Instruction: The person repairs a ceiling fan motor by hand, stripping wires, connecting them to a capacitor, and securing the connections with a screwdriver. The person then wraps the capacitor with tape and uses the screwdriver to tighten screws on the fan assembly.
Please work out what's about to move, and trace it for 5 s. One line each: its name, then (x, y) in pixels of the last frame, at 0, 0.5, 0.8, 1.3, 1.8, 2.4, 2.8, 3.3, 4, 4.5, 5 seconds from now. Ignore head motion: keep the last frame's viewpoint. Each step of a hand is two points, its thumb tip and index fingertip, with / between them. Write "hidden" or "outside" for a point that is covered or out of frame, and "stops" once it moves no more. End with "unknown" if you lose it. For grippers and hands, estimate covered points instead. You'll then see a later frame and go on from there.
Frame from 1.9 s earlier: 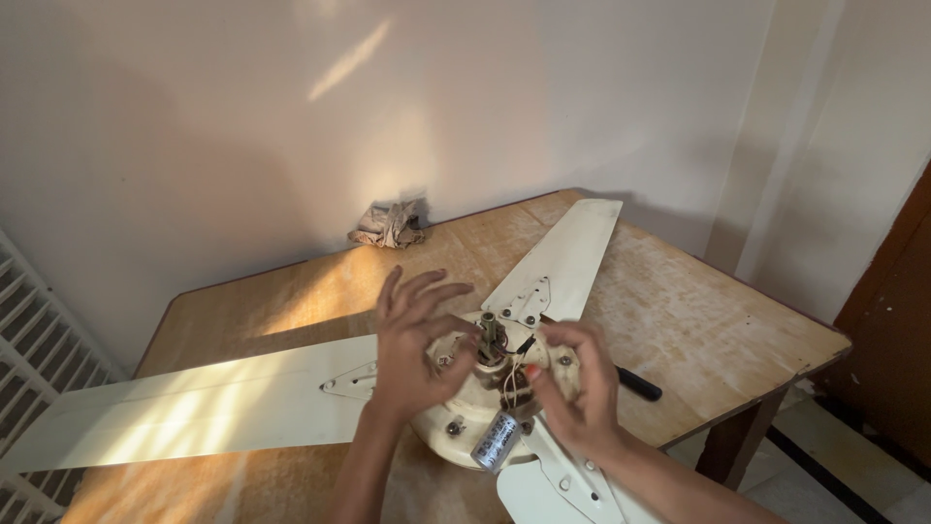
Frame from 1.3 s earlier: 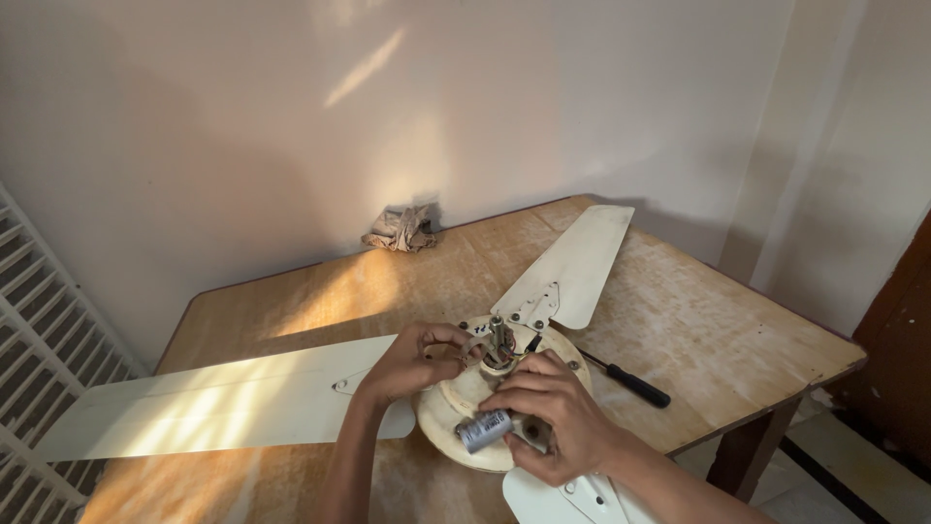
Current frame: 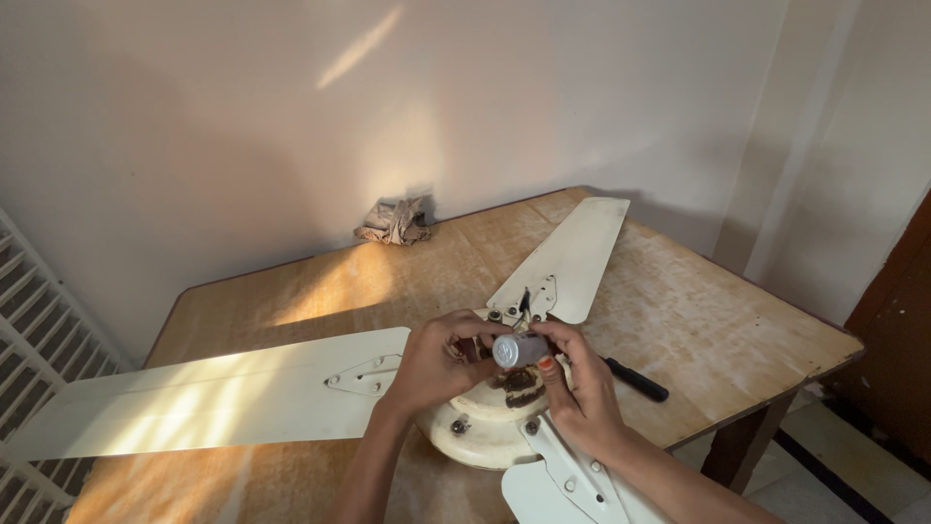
silver cylindrical capacitor: (518, 349) (513, 360) (503, 366) (521, 346) (507, 360) (498, 379) (517, 361) (511, 369) (508, 367) (502, 364) (500, 365)
left hand: (497, 371)/(509, 332) (488, 377)/(503, 337) (485, 379)/(507, 338) (497, 381)/(495, 346) (490, 391)/(495, 349) (471, 378)/(490, 344) (472, 363)/(488, 344) stops
right hand: (540, 356)/(537, 329) (541, 364)/(530, 332) (536, 379)/(517, 345) (550, 361)/(541, 327) (521, 377)/(519, 347) (521, 396)/(511, 363) (534, 384)/(529, 341) (529, 385)/(528, 348) (533, 385)/(529, 357) (520, 389)/(525, 357) (519, 392)/(520, 355)

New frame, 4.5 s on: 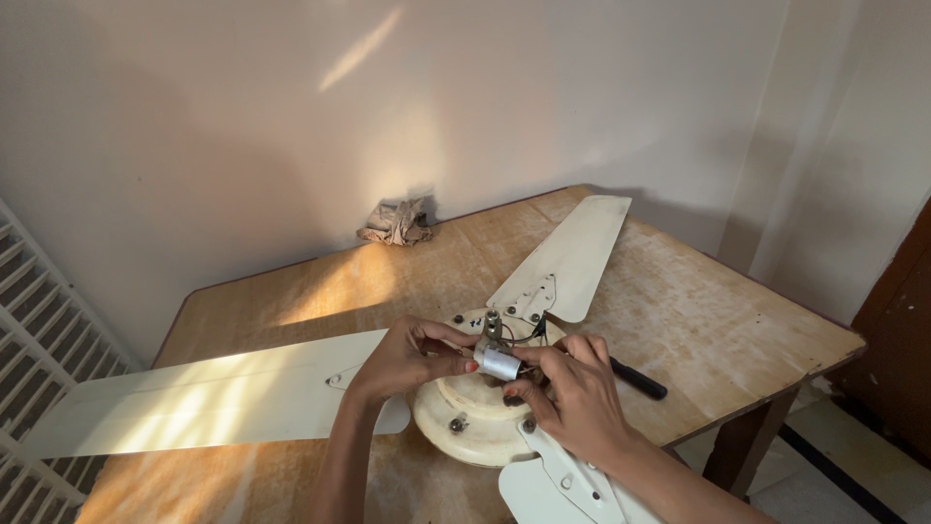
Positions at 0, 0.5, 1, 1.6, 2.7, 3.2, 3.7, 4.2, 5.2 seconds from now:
right hand: (517, 387)/(521, 356) (515, 390)/(516, 353) (512, 382)/(510, 346) (503, 388)/(509, 353) (497, 388)/(517, 350) (500, 388)/(512, 350) stops

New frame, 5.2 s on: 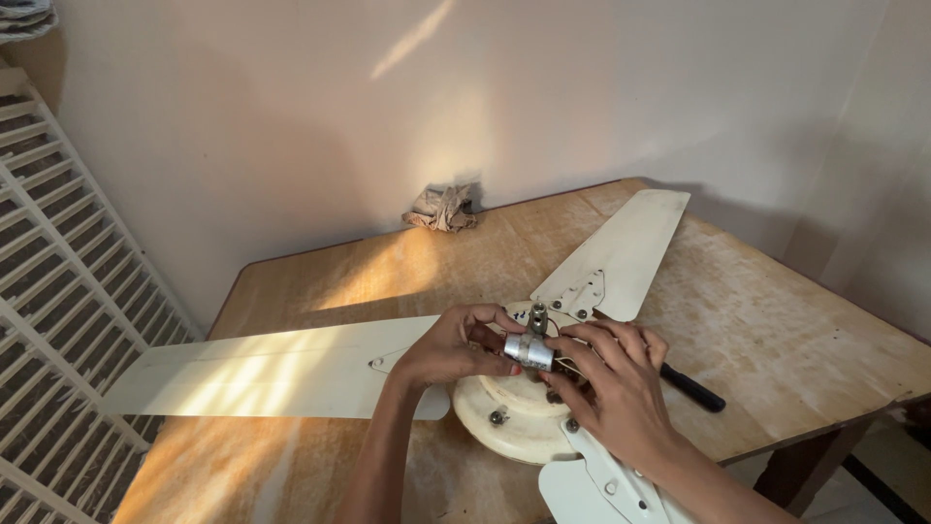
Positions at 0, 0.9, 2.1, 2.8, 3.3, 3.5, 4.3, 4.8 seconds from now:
right hand: (549, 379)/(557, 341) (527, 377)/(540, 340) (538, 377)/(541, 340) (550, 371)/(545, 334) (558, 370)/(547, 340) (552, 373)/(546, 336) (546, 375)/(546, 339) (538, 372)/(548, 334)

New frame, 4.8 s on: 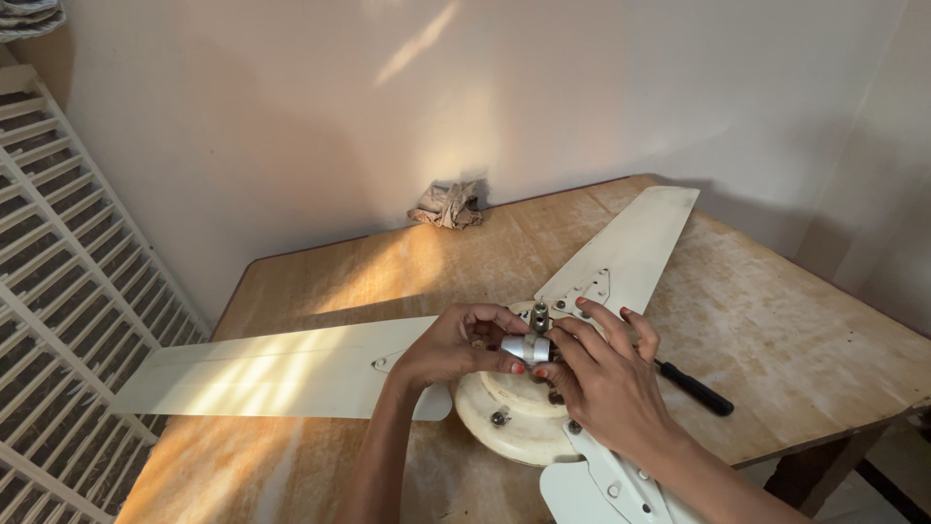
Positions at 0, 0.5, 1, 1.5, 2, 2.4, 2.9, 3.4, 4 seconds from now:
right hand: (542, 372)/(553, 333) (548, 375)/(551, 339) (541, 378)/(553, 334) (548, 373)/(556, 338) (549, 377)/(548, 341) (547, 373)/(553, 337) (552, 375)/(547, 340) (557, 371)/(548, 340) (567, 373)/(551, 341)

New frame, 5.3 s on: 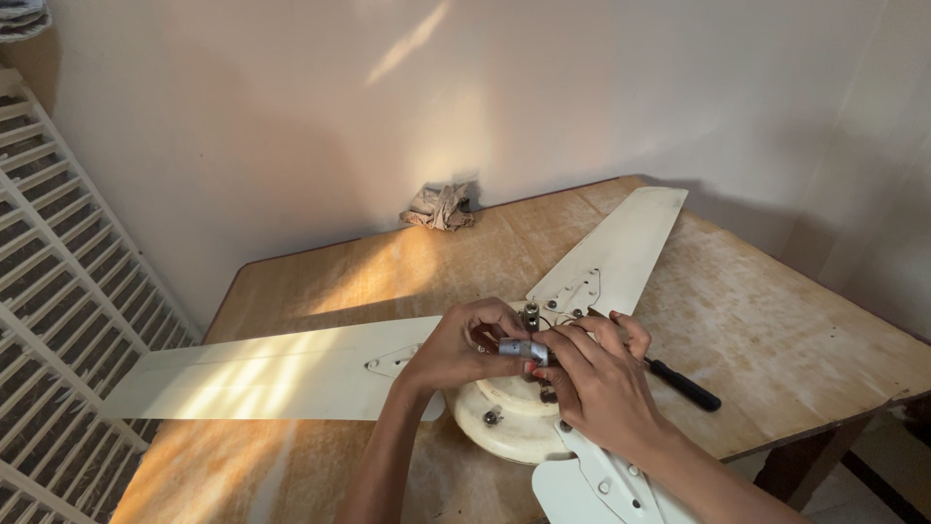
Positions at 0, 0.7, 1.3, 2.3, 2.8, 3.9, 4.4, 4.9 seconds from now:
left hand: (527, 371)/(521, 345) (505, 356)/(518, 341) (507, 358)/(523, 338) (505, 369)/(504, 342) (534, 372)/(529, 337) (529, 368)/(530, 338) stops

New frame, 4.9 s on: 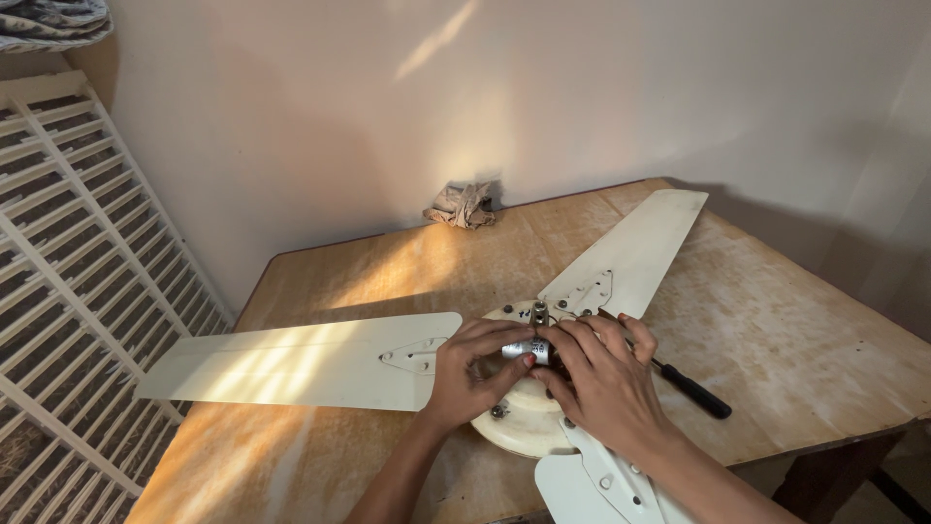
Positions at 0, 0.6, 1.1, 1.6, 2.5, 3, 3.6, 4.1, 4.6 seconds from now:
black-handled screwdriver: (675, 377) (675, 377) (675, 377) (677, 370) (711, 379) (628, 374) (604, 381) (594, 363) (592, 361)
left hand: (528, 362)/(530, 333) (527, 358)/(530, 331) (519, 358)/(529, 331) (543, 384)/(551, 341) (564, 430)/(567, 396) (555, 431)/(564, 417) (551, 434)/(564, 418) (518, 396)/(532, 370) (569, 417)/(570, 391)
right hand: (539, 373)/(549, 329) (554, 367)/(551, 329) (578, 358)/(562, 322) (678, 374)/(687, 364) (719, 388)/(738, 354) (639, 378)/(636, 353) (613, 380)/(612, 358) (586, 366)/(599, 345) (568, 367)/(608, 356)

